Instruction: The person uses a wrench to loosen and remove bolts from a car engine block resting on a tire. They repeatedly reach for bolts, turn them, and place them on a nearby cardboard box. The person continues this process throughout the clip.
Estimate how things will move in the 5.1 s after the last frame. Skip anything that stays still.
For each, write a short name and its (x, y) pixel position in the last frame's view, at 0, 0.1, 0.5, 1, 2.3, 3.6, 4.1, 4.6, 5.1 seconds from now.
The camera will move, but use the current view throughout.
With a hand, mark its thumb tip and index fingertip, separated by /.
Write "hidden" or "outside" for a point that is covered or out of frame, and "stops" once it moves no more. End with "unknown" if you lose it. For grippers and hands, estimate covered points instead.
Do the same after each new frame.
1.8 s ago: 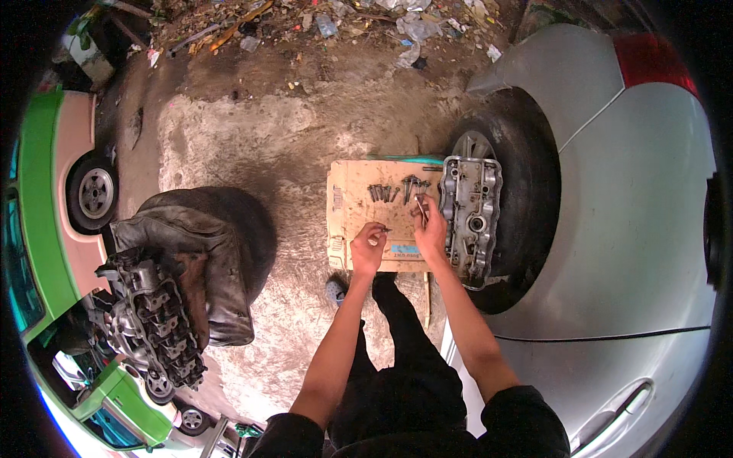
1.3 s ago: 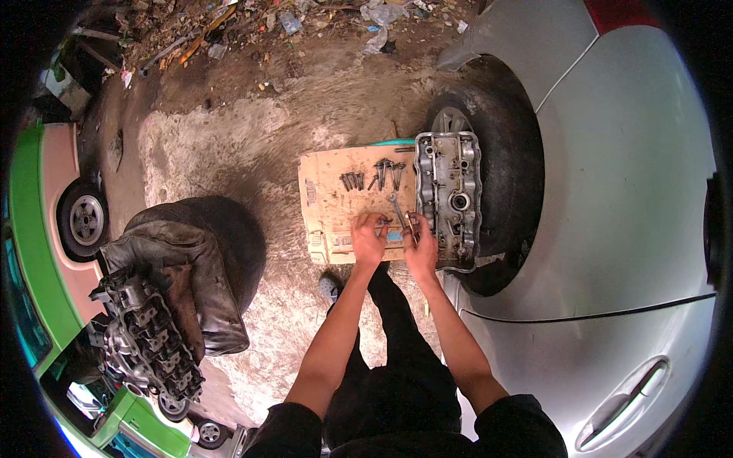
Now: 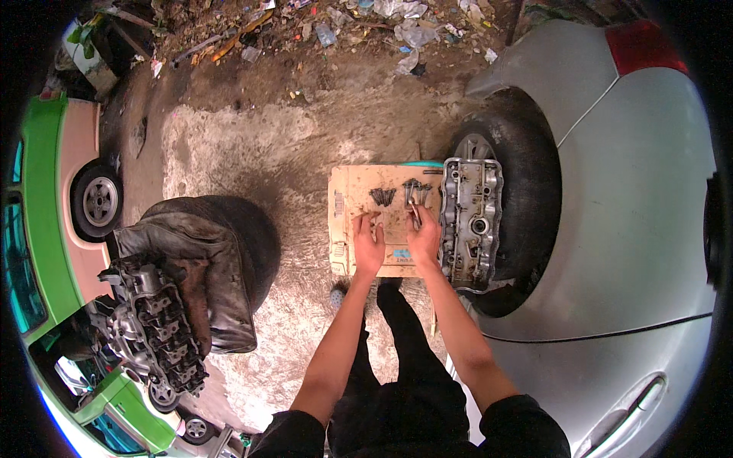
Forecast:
small metal wrench: (415, 213) (425, 220) (431, 260) (311, 343) (140, 359) (167, 353) (171, 348) (164, 348) (157, 334)
dark metal bolt: (374, 215) (379, 223) (380, 267) (273, 370) (128, 361) (132, 347) hidden hidden hidden
left hand: (378, 225)/(376, 213) (382, 234)/(381, 222) (379, 274)/(382, 265) (271, 376)/(276, 366) (127, 366)/(130, 360) (130, 348)/(134, 346) (146, 333)/(158, 329) (142, 328)/(155, 325) (137, 324)/(149, 318)
right hand: (411, 217)/(413, 208) (419, 225)/(422, 216) (423, 263)/(426, 255) (307, 351)/(306, 338) (140, 362)/(142, 358) (163, 353)/(165, 348) (167, 348)/(171, 343) (161, 349)/(166, 346) (156, 337)/(160, 334)

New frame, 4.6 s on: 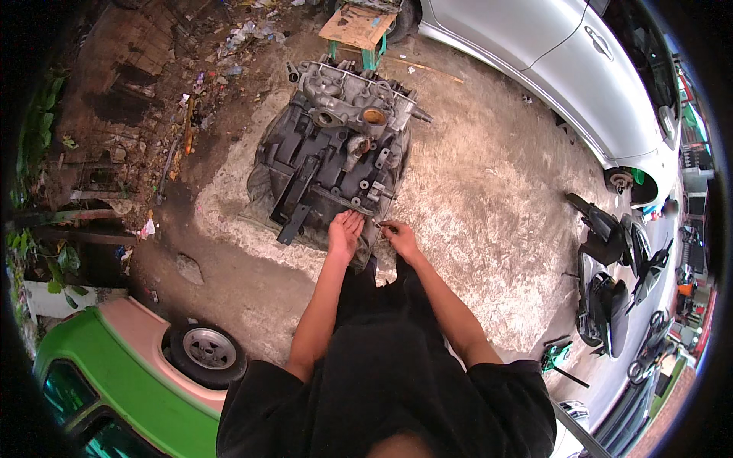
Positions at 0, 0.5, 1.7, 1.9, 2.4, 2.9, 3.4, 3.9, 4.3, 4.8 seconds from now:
small metal wrench: (385, 226) (364, 223) (364, 222) (366, 223) (364, 223) (361, 219) (370, 222) (364, 213) stops
left hand: (345, 212)/(352, 209) (337, 212)/(341, 206) (336, 211)/(347, 208) (335, 210)/(346, 206) (334, 211)/(346, 208) (332, 209)/(345, 208) (338, 203)/(346, 206) (341, 194)/(352, 207) (335, 189)/(349, 207) (337, 185)/(346, 210)
right hand: (384, 229)/(383, 224) (367, 225)/(367, 225) (368, 221)/(366, 222) (370, 219)/(365, 222) (370, 219)/(366, 221) (364, 219)/(362, 219) (366, 223)/(373, 225) (368, 219)/(378, 226) (366, 219)/(377, 225) (362, 216)/(378, 225)

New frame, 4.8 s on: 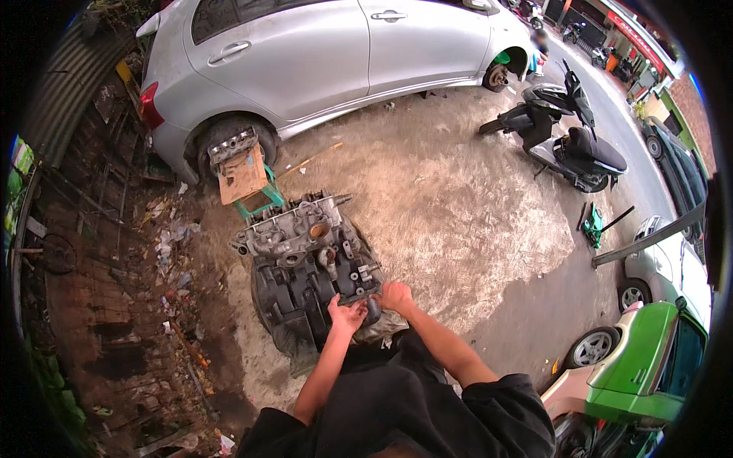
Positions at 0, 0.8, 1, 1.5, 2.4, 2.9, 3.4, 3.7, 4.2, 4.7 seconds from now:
small metal wrench: (366, 295) (367, 294) (362, 297) (339, 309) (385, 297) (382, 296) (381, 294) (380, 294) (381, 295) (346, 308)
left hand: (337, 295)/(358, 304) (337, 293)/(341, 289) (330, 292)/(334, 287) (329, 311)/(332, 304) (345, 304)/(344, 296) (349, 304)/(349, 298) (349, 304)/(349, 298) (347, 303)/(348, 297) (346, 301)/(347, 296) (328, 302)/(331, 293)
right hand: (372, 297)/(387, 292) (382, 299)/(385, 298) (375, 307)/(380, 301) (347, 314)/(345, 307) (397, 290)/(393, 293) (398, 291)/(391, 292) (398, 288)/(392, 290) (396, 289)/(390, 290) (386, 293)/(386, 293) (352, 320)/(347, 314)

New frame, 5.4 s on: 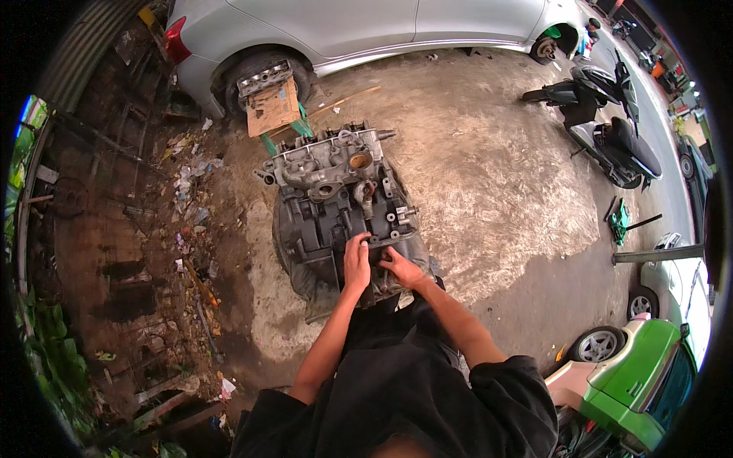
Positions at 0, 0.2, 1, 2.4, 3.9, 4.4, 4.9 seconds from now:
small metal wrench: (384, 258) (383, 259) (379, 264) (420, 240) (380, 260) (372, 247) (371, 244)
right hand: (392, 274)/(379, 262) (394, 274)/(380, 268) (394, 263)/(385, 255) (422, 236)/(425, 235) (384, 259)/(387, 250) (378, 258)/(369, 247) (375, 257)/(373, 252)

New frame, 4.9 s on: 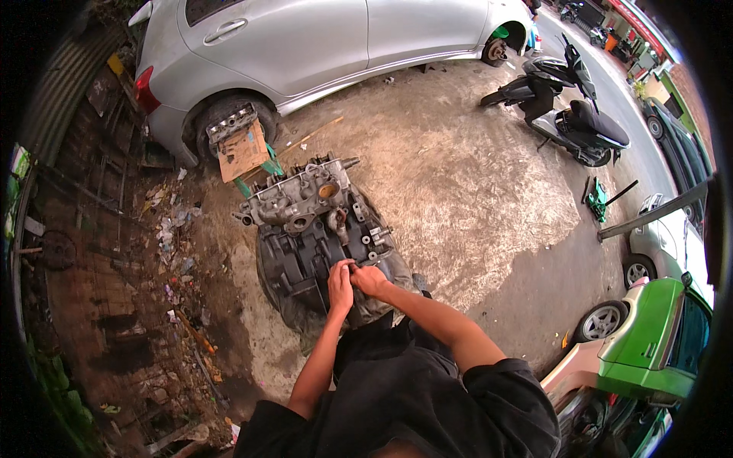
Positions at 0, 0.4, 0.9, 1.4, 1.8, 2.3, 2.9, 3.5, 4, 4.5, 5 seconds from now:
small metal wrench: (353, 269) (359, 274) (397, 263) (392, 260) (388, 260) (389, 260) (389, 259) (390, 259) (393, 258) (367, 276) (359, 284)
right hand: (358, 281)/(356, 277) (369, 282)/(362, 272) (410, 251)/(404, 251) (404, 252)/(399, 253) (402, 250)/(397, 253) (400, 248)/(394, 254) (395, 253)/(391, 256) (395, 253)/(400, 254) (395, 254)/(395, 254) (372, 275)/(372, 268) (371, 284)/(365, 277)

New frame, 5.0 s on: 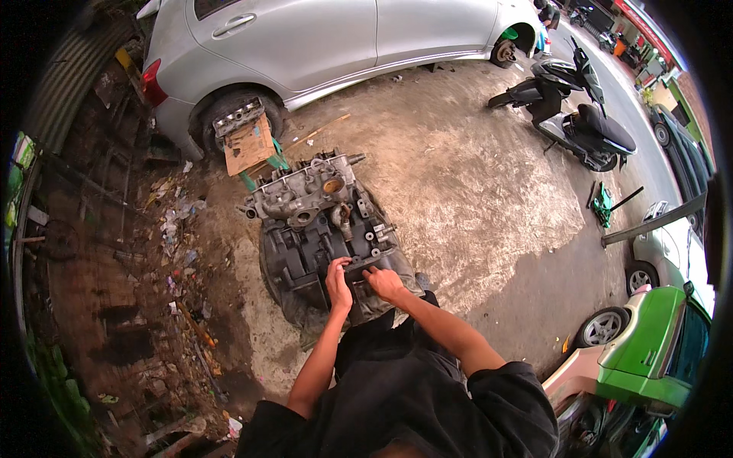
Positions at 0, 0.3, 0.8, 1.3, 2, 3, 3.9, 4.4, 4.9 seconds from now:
small metal wrench: (361, 281) (390, 268) (394, 258) (393, 258) (361, 279) (352, 277) (355, 275) (349, 275) (347, 274)
right hand: (374, 281)/(368, 274) (393, 261)/(396, 259) (400, 251)/(396, 255) (398, 249)/(395, 254) (368, 279)/(368, 272) (358, 281)/(360, 283) (362, 280)/(366, 277) (355, 284)/(360, 283) (357, 284)/(360, 285)

